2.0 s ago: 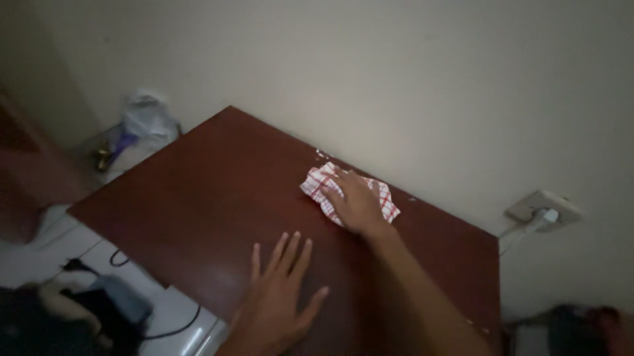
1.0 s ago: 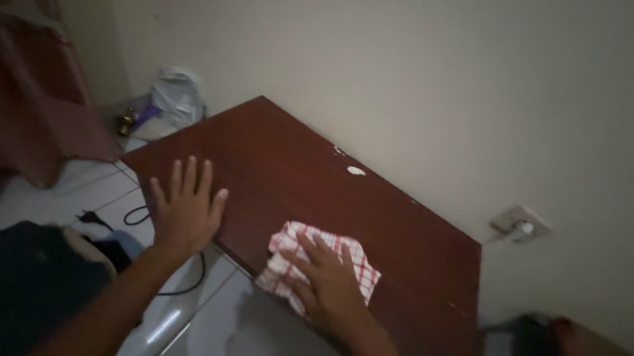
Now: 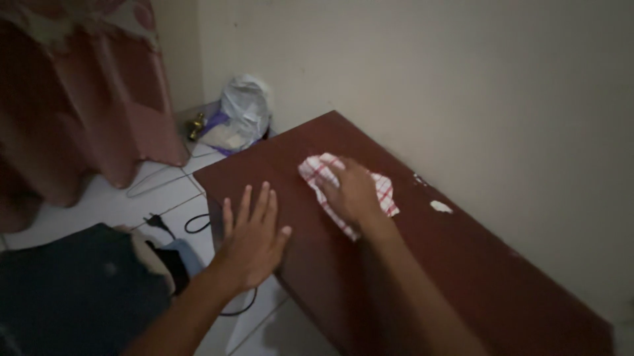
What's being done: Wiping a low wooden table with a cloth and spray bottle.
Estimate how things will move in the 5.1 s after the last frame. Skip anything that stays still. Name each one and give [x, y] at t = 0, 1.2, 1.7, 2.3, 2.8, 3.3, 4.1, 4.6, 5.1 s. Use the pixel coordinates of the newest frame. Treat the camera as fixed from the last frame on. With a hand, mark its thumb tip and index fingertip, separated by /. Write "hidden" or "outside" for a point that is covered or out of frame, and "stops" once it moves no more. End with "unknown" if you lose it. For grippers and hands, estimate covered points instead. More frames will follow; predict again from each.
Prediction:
red and white checkered cloth: [347, 193] [326, 238] [308, 212] [285, 204] [260, 163] [320, 137] [411, 234] [399, 325] outside
left hand: [289, 228]/[271, 191] [286, 223]/[266, 193] [233, 178]/[213, 157] [217, 160]/[215, 153] [200, 151]/[219, 158] [261, 201]/[220, 153] [243, 193]/[201, 143] [280, 226]/[251, 177] [324, 310]/[330, 329]
right hand: [321, 181]/[328, 160] [300, 291]/[293, 251] [278, 236]/[282, 207] [258, 239]/[255, 207] [228, 180]/[228, 156] [294, 134]/[307, 128] [388, 251]/[396, 241] [381, 351]/[384, 323] outside

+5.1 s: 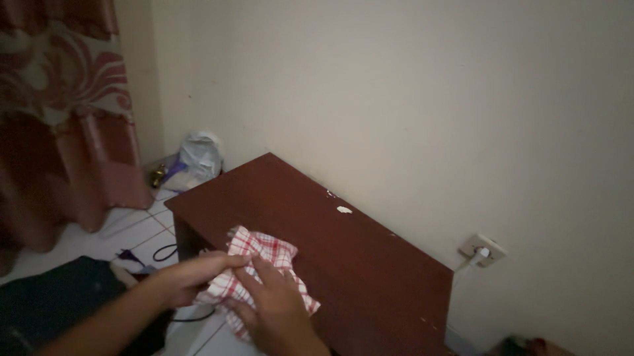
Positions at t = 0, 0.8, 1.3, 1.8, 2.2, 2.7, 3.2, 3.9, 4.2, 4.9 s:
red and white checkered cloth: [258, 277] [231, 301] [234, 306] [230, 275] [254, 245] [265, 250] [285, 251] [295, 233] [296, 259] [288, 270]
left hand: [250, 255]/[258, 271] [228, 246]/[229, 265] [233, 275]/[243, 246] [241, 235]/[246, 242] [239, 231]/[263, 233] [242, 272]/[266, 240] [226, 249]/[230, 242] [241, 227]/[247, 229] [232, 251]/[244, 243] [264, 212]/[284, 217]
right hand: [230, 308]/[239, 269] [239, 283]/[243, 283] [248, 278]/[244, 284] [254, 328]/[247, 258] [283, 291]/[263, 233] [285, 255]/[274, 252] [344, 226]/[330, 233] [364, 215]/[341, 213] [365, 230]/[345, 225] [332, 237]/[312, 229]

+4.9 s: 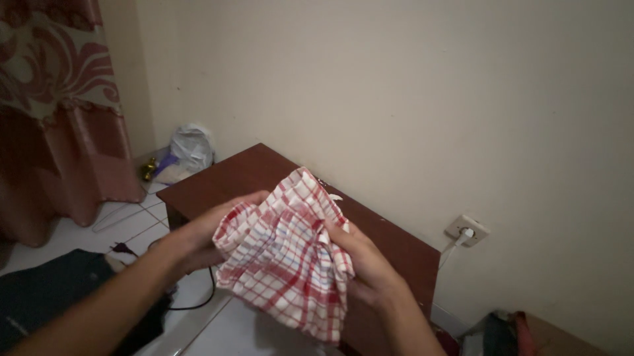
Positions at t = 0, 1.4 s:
red and white checkered cloth: [287, 252] [312, 276]
left hand: [263, 200]/[282, 204] [293, 243]/[295, 232]
right hand: [327, 220]/[308, 214] [334, 259]/[325, 261]

